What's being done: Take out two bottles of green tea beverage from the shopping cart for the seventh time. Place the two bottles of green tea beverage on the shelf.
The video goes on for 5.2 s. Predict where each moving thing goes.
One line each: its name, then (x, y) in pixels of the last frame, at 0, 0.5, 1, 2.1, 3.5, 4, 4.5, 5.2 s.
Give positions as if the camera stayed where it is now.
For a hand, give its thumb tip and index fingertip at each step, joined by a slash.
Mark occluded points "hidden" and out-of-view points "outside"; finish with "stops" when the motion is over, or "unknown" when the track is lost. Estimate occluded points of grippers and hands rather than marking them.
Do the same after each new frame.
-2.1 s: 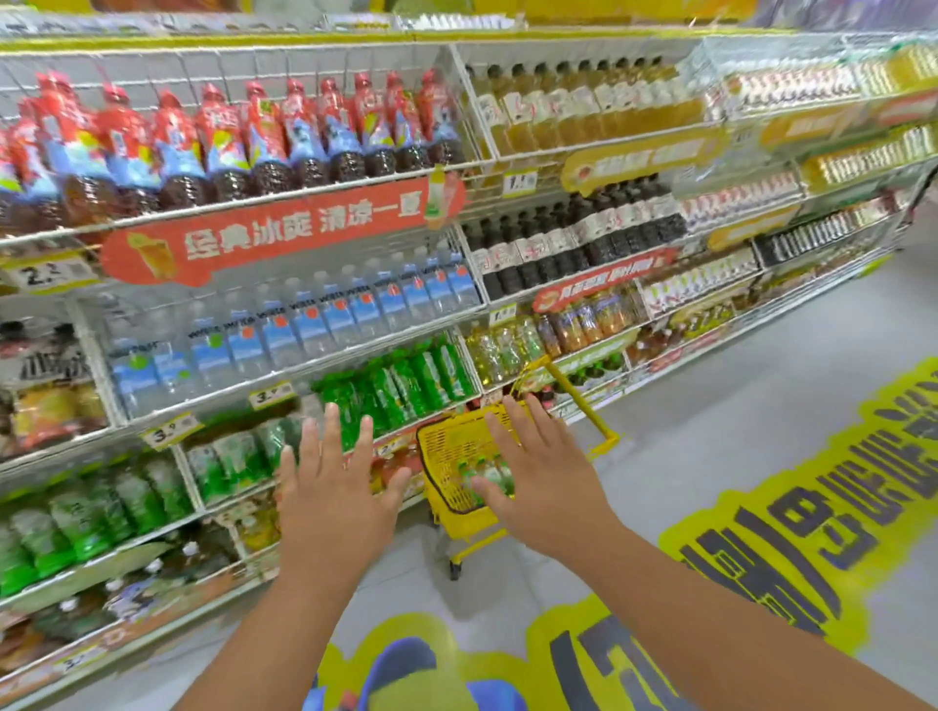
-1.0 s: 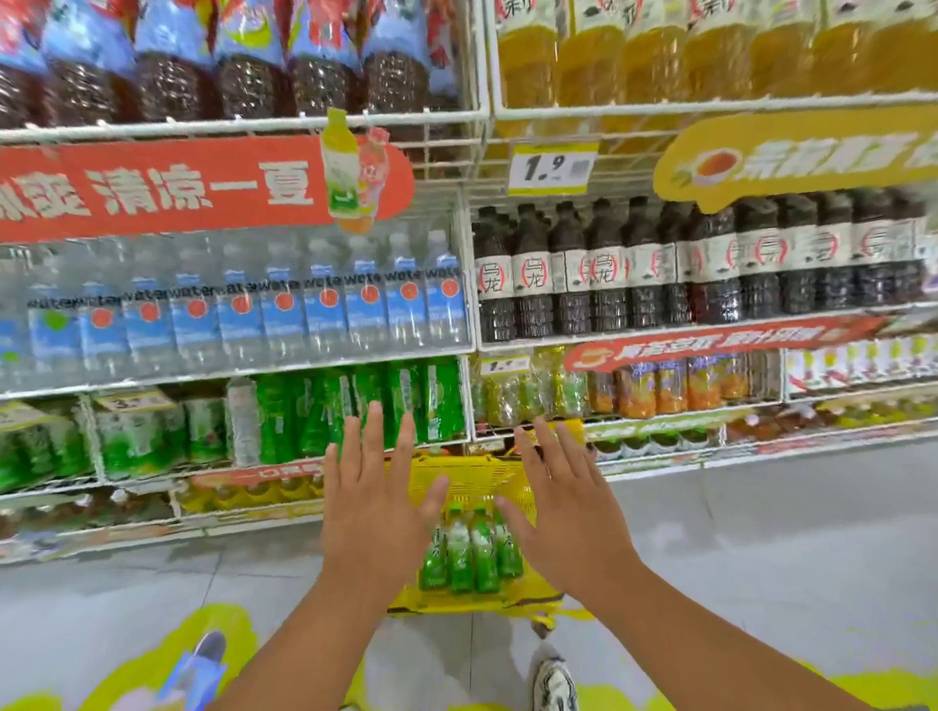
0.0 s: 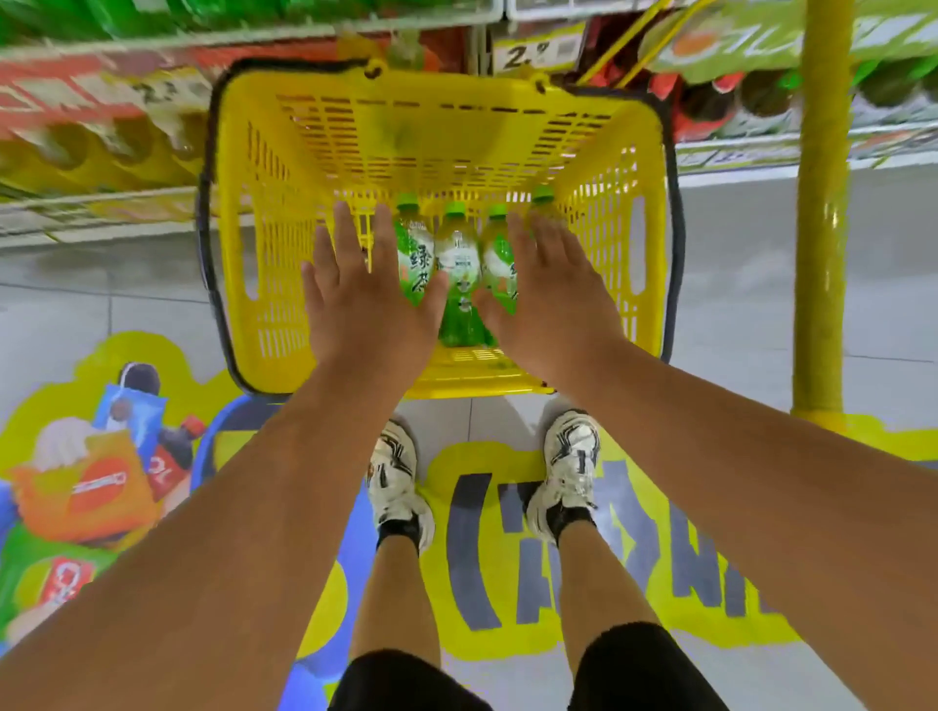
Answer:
green tea bottle: (415, 264) (415, 264) (406, 266) (382, 196) hidden hidden hidden hidden
green tea bottle: (459, 276) (459, 276) (453, 269) (617, 219) hidden hidden hidden hidden
left hand: (439, 273)/(376, 206) (428, 268)/(384, 224) (434, 280)/(396, 273) (447, 222)/(383, 233) unknown
right hand: (481, 287)/(520, 208) (444, 280)/(480, 234) (442, 292)/(477, 276) (568, 260)/(625, 237) unknown

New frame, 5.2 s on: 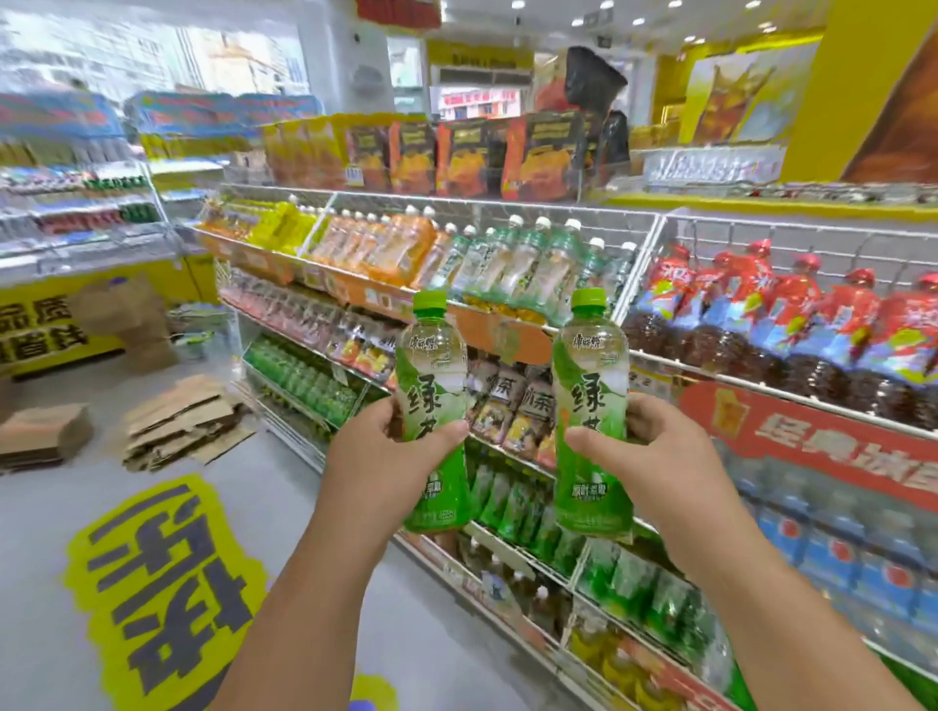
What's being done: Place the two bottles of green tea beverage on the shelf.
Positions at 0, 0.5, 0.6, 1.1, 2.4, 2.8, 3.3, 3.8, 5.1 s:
green tea bottle: (434, 413) (406, 347) (405, 336) (406, 320) (483, 517) (517, 516) (533, 511) (537, 510) (487, 472)
green tea bottle: (592, 413) (498, 348) (491, 340) (460, 339) (512, 534) (542, 538) (553, 522) (556, 523) (500, 479)
left hand: (469, 416)/(438, 411) (425, 350)/(411, 347) (423, 337)/(406, 333) (403, 315)/(403, 308) (487, 525)/(484, 517) (521, 523)/(512, 517) (539, 520)/(523, 513) (540, 522)/(523, 506) (448, 478)/(456, 457)
right hand: (557, 426)/(587, 398) (470, 345)/(501, 335) (464, 338)/(496, 327) (428, 333)/(473, 329) (497, 539)/(515, 536) (529, 541)/(541, 540) (542, 527)/(552, 529) (543, 529)/(552, 534) (483, 504)/(515, 496)

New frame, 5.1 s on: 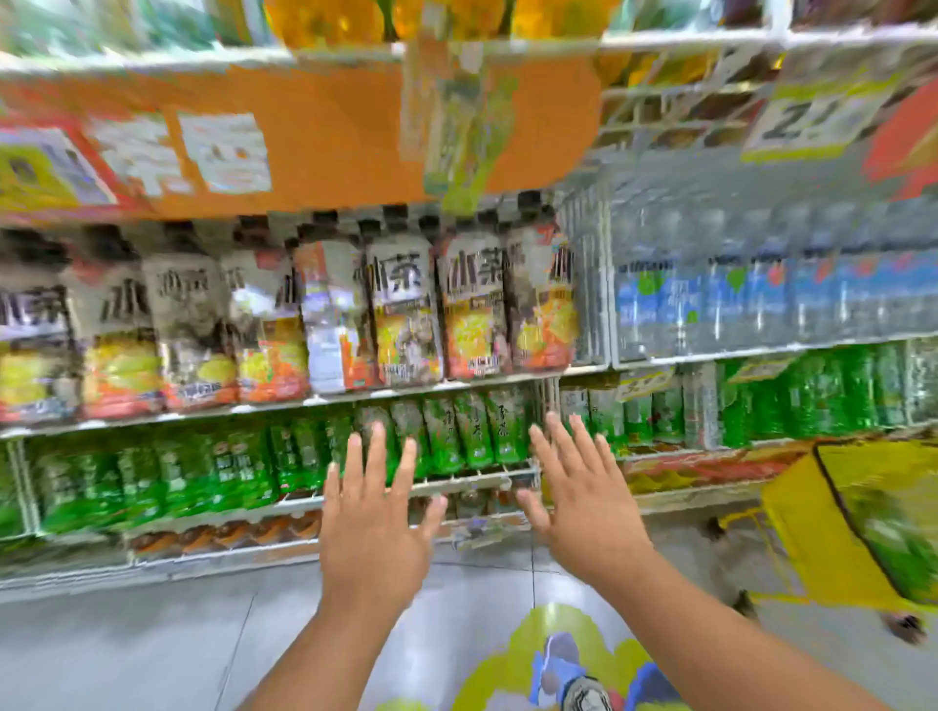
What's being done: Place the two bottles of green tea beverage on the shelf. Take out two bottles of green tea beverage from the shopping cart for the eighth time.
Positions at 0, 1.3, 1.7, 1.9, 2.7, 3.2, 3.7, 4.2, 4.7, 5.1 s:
green tea bottle: (912, 531) (912, 531) (912, 531) (912, 531) (912, 531) (912, 531) (912, 531) (912, 531) (896, 516) (889, 526)
left hand: (434, 493)/(400, 444) outside outside outside outside outside outside outside/(903, 485) (899, 532)/(849, 523) (887, 536)/(858, 533)
right hand: (526, 486)/(542, 432) outside outside outside outside outside outside outside (902, 516)/(900, 508) (884, 523)/(894, 520)

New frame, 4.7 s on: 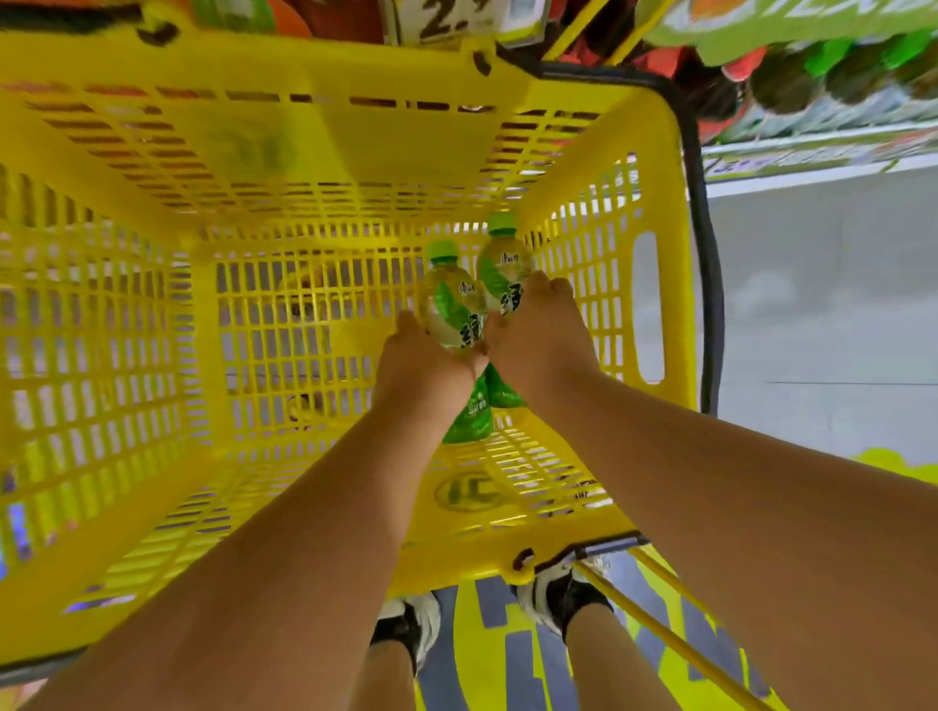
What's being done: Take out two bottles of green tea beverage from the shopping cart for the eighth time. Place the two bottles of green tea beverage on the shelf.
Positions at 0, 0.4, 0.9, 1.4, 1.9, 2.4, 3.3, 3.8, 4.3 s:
green tea bottle: (456, 340) (435, 341) (408, 325) hidden hidden hidden hidden hidden hidden
green tea bottle: (507, 305) (498, 324) (496, 323) (709, 249) hidden hidden hidden hidden hidden
left hand: (482, 345)/(414, 320) (461, 351)/(419, 341) (441, 332)/(395, 322) (413, 275)/(211, 235) unknown
right hand: (499, 311)/(523, 288) (477, 320)/(507, 313) (461, 326)/(512, 312) (742, 300)/(858, 180) unknown

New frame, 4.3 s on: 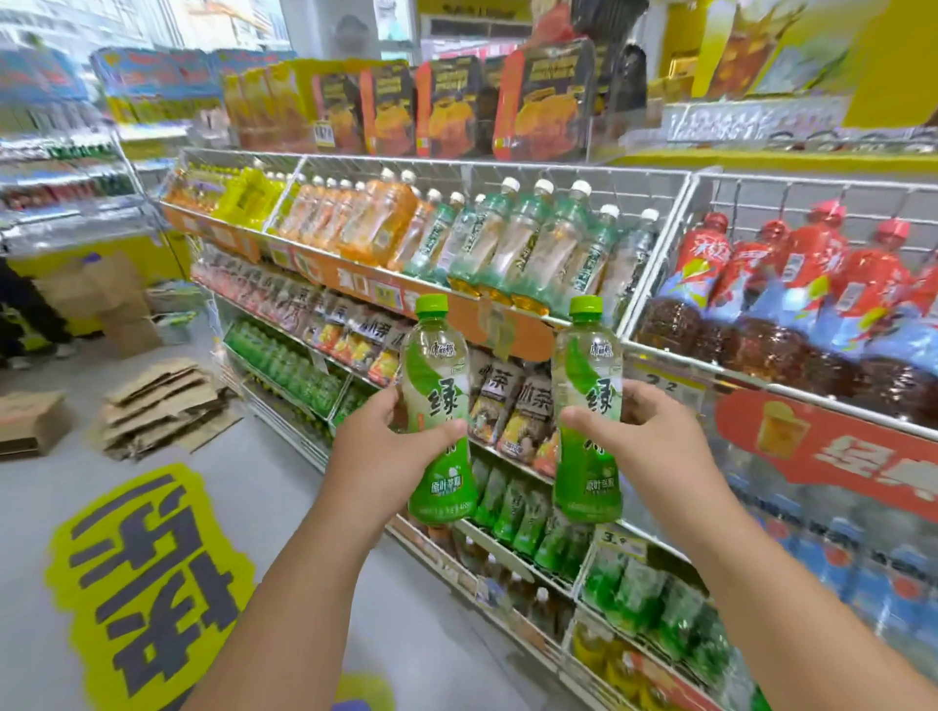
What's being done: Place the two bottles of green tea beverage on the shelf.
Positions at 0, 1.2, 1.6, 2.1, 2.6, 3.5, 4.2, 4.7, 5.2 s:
green tea bottle: (437, 410) (419, 400) (435, 488) (499, 512) (533, 510) (537, 519) stops
green tea bottle: (588, 410) (471, 425) (476, 527) (536, 549) (565, 533) stops
left hand: (459, 415)/(426, 387) (424, 425)/(422, 406) (439, 508)/(440, 491) (505, 523)/(500, 512) (541, 521)/(530, 513) (543, 532)/(533, 500) (537, 533)/(527, 498) (522, 528)/(525, 493) (501, 527)/(508, 502)
right hand: (557, 398)/(589, 385) (459, 437)/(477, 430) (464, 536)/(484, 527) (527, 548)/(542, 550) (556, 527)/(569, 535) (562, 536)/(589, 540) (555, 537)/(589, 544) (547, 545)/(571, 543) (535, 554)/(561, 535)

